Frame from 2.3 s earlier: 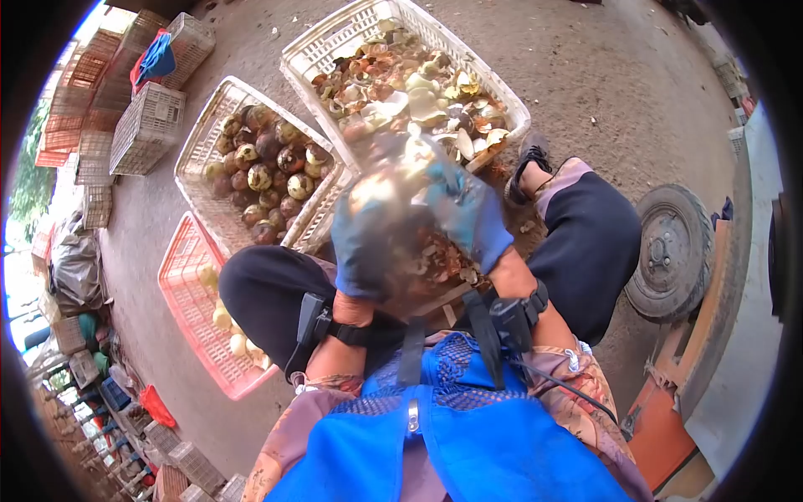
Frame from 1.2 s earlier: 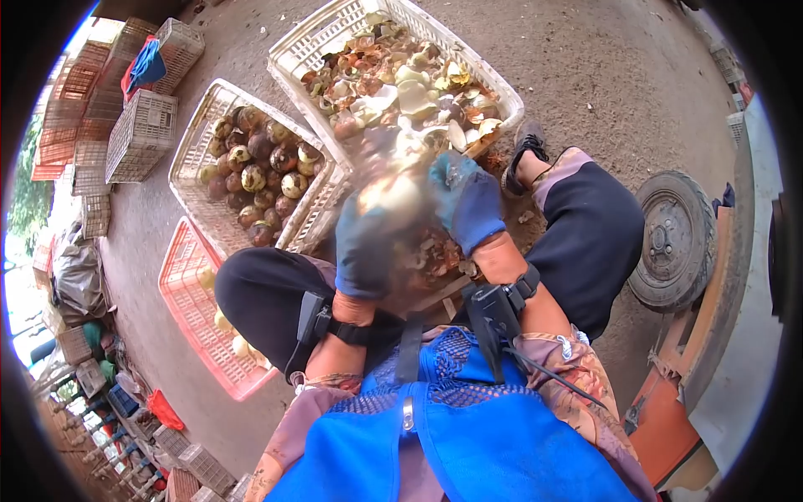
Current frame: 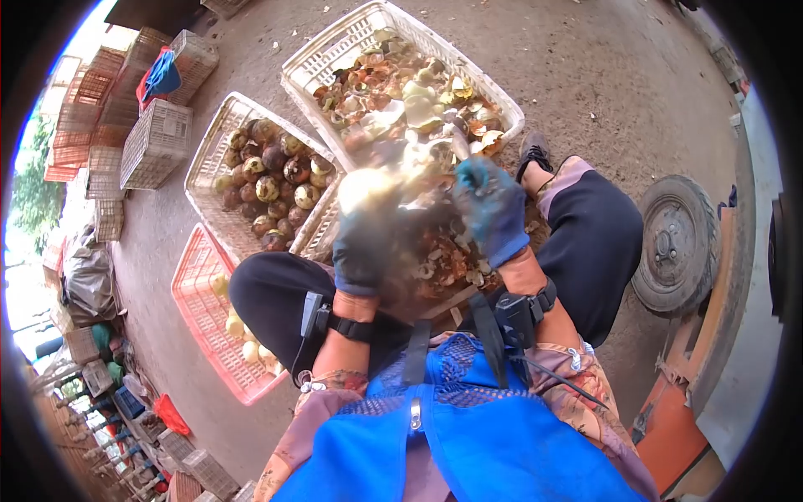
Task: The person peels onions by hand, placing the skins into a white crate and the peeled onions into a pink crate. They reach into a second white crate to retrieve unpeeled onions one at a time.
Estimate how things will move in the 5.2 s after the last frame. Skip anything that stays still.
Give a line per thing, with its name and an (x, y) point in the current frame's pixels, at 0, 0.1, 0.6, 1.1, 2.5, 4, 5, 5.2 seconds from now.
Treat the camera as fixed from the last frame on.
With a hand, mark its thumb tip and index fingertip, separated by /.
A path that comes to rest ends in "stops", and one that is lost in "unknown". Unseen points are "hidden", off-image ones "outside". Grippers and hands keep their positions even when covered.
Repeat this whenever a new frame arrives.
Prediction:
pale peeled onion: (365, 192) (358, 189) (384, 202) (392, 196) (351, 220) (368, 208) (371, 218) (376, 214)
left hand: (383, 219)/(376, 192) (384, 217)/(373, 190) (404, 224)/(376, 183) (380, 216)/(379, 187) (369, 225)/(356, 199) (384, 215)/(377, 196) (357, 214)/(372, 196) (350, 208)/(373, 192)
right hand: (457, 181)/(456, 176) (464, 164)/(463, 137) (415, 200)/(410, 164) (407, 216)/(410, 172) (420, 239)/(400, 218) (419, 222)/(399, 184) (417, 230)/(400, 202) (411, 232)/(398, 198)

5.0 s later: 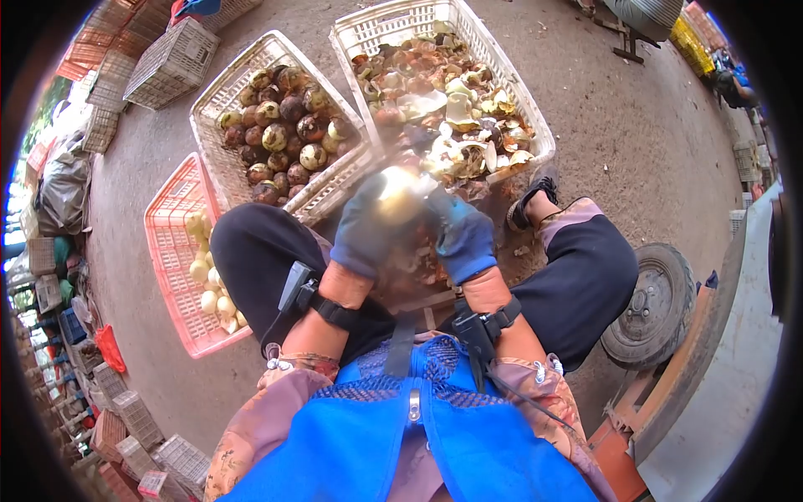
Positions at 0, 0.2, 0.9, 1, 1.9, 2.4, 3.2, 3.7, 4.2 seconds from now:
pale peeled onion: (399, 195) (404, 192) (401, 192) (401, 195) (412, 172) (402, 178) (414, 207) (405, 195) (407, 195)
small curved knife: hidden hidden (436, 171) (434, 173) (453, 157) (461, 163) (457, 173) (455, 178) hidden
left hand: (387, 186)/(406, 173) (381, 178)/(407, 170) (404, 204)/(408, 173) (408, 214)/(406, 178) (410, 196)/(404, 147) (413, 210)/(406, 178) (419, 235)/(419, 186) (415, 209)/(411, 173) (416, 209)/(408, 173)
right hand: (433, 221)/(427, 188) (428, 221)/(427, 183) (433, 211)/(419, 197) (429, 212)/(416, 197) (436, 200)/(428, 180) (444, 210)/(449, 166) (427, 223)/(423, 201) (436, 211)/(436, 179) (439, 209)/(439, 208)

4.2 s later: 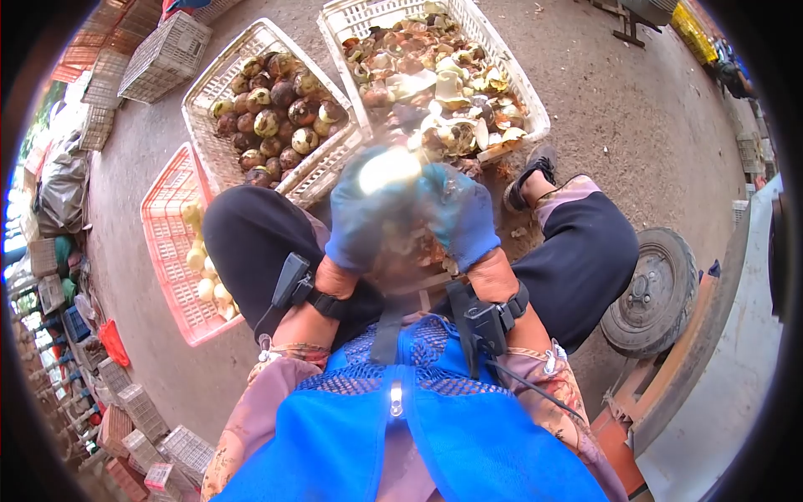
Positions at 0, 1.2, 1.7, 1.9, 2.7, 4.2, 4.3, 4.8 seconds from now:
small curved knife: hidden hidden (441, 133) (464, 144) hidden hidden hidden hidden
left hand: (398, 186)/(391, 150) (384, 174)/(396, 157) (411, 191)/(408, 161) (409, 195)/(401, 156) (407, 192)/(402, 164) (405, 193)/(402, 153) (399, 199)/(404, 155) (400, 198)/(401, 156)
right hand: (422, 185)/(423, 185) (436, 194)/(431, 162) (431, 177)/(433, 165) (436, 167)/(428, 164) (424, 202)/(430, 161) (433, 184)/(433, 183) (437, 184)/(439, 187) (435, 186)/(433, 181)

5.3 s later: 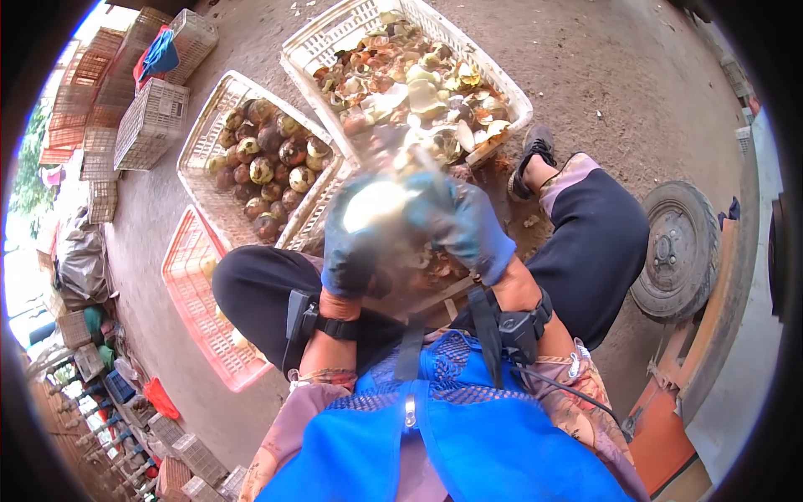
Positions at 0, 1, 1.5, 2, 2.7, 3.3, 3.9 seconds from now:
pale peeled onion: (375, 206) (377, 209) (384, 199) (383, 220) (387, 221) (384, 215) (374, 232)
small curved knife: (425, 162) (447, 174) hidden hidden (473, 153) (430, 171) hidden
left hand: (383, 215)/(380, 183) (388, 227)/(365, 176) (398, 229)/(355, 168) (396, 233)/(390, 203) (425, 248)/(427, 220) (405, 230)/(404, 212) (427, 258)/(433, 242)
right hand: (416, 195)/(417, 206) (433, 201)/(427, 187) (411, 222)/(405, 178) (415, 229)/(413, 206) (460, 174)/(454, 169) (419, 216)/(413, 189) (404, 247)/(394, 217)

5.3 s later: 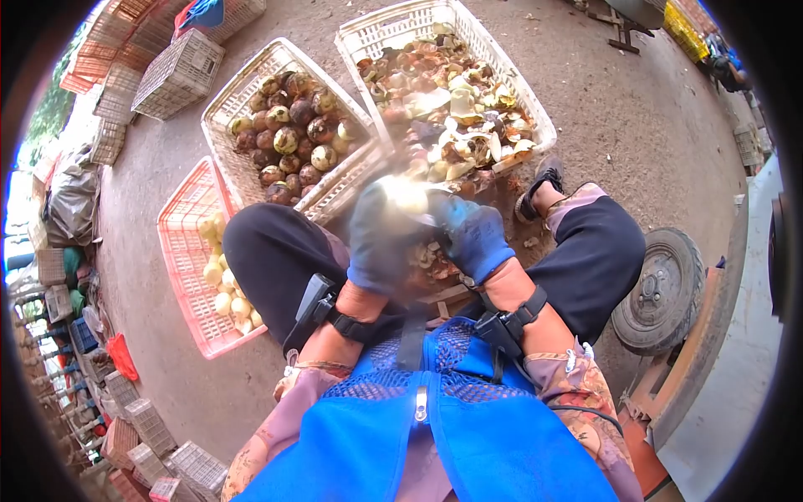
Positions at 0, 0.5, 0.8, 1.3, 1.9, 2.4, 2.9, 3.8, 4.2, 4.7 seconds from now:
pale peeled onion: (403, 197) (374, 195) (344, 193) (368, 190) (393, 206) (403, 215) (385, 204) (377, 208) (371, 218) (366, 234)
small curved knife: (438, 188) (412, 168) (435, 148) (433, 161) (431, 179) (431, 177) (467, 172) (519, 155) (492, 183) (404, 242)
left hand: (420, 213)/(416, 200) (381, 203)/(382, 193) (382, 206)/(358, 174) (412, 210)/(393, 181) (420, 232)/(417, 208) (429, 237)/(434, 217) (421, 217)/(417, 201) (405, 228)/(397, 186) (404, 241)/(324, 165) (386, 241)/(367, 218)
right hand: (430, 221)/(435, 201) (432, 186)/(430, 172) (425, 182)/(418, 175) (428, 208)/(419, 189) (433, 210)/(437, 198) (443, 200)/(438, 179) (452, 214)/(445, 206) (489, 195)/(480, 176) (464, 213)/(454, 202) (423, 246)/(411, 224)

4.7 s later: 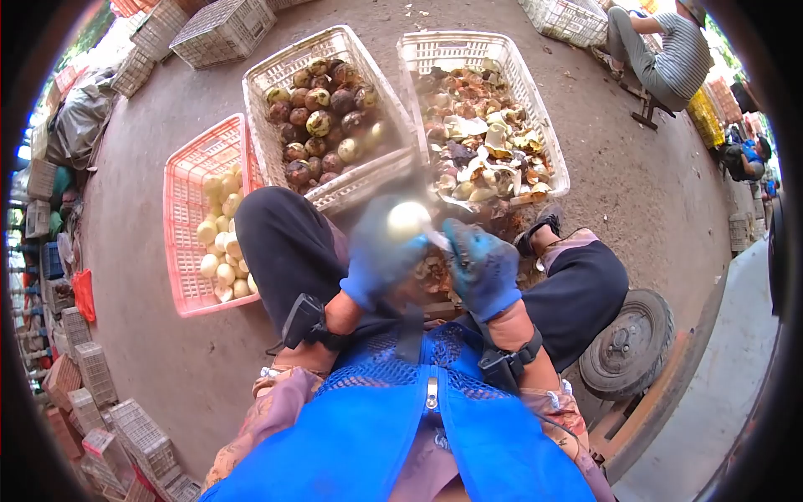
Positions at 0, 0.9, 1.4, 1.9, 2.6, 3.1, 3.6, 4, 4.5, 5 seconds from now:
pale peeled onion: (408, 223) (187, 223) hidden hidden hidden hidden hidden hidden hidden hidden
small curved knife: (438, 240) (504, 221) (402, 113) (496, 184) (482, 184) (441, 178) (462, 177) (446, 212) (468, 201) (466, 201)
yellow-brown unpeeled onion: hidden hidden hidden hidden hidden (364, 82) (426, 184) (431, 184) (435, 187) (437, 187)
left hand: (425, 234)/(412, 210) (170, 219)/(178, 210) (206, 176)/(214, 163) (313, 98)/(310, 99) (365, 152)/(348, 138) (364, 110)/(369, 83) (424, 175)/(440, 168) (449, 180)/(451, 167) (441, 178)/(441, 175) (437, 174)/(449, 178)
right hand: (453, 248)/(450, 225) (483, 247)/(477, 242) (398, 155)/(402, 151) (475, 200)/(469, 197) (464, 199)/(460, 194) (451, 212)/(450, 193) (466, 220)/(471, 185) (467, 236)/(472, 206) (450, 234)/(459, 222) (459, 231)/(463, 218)

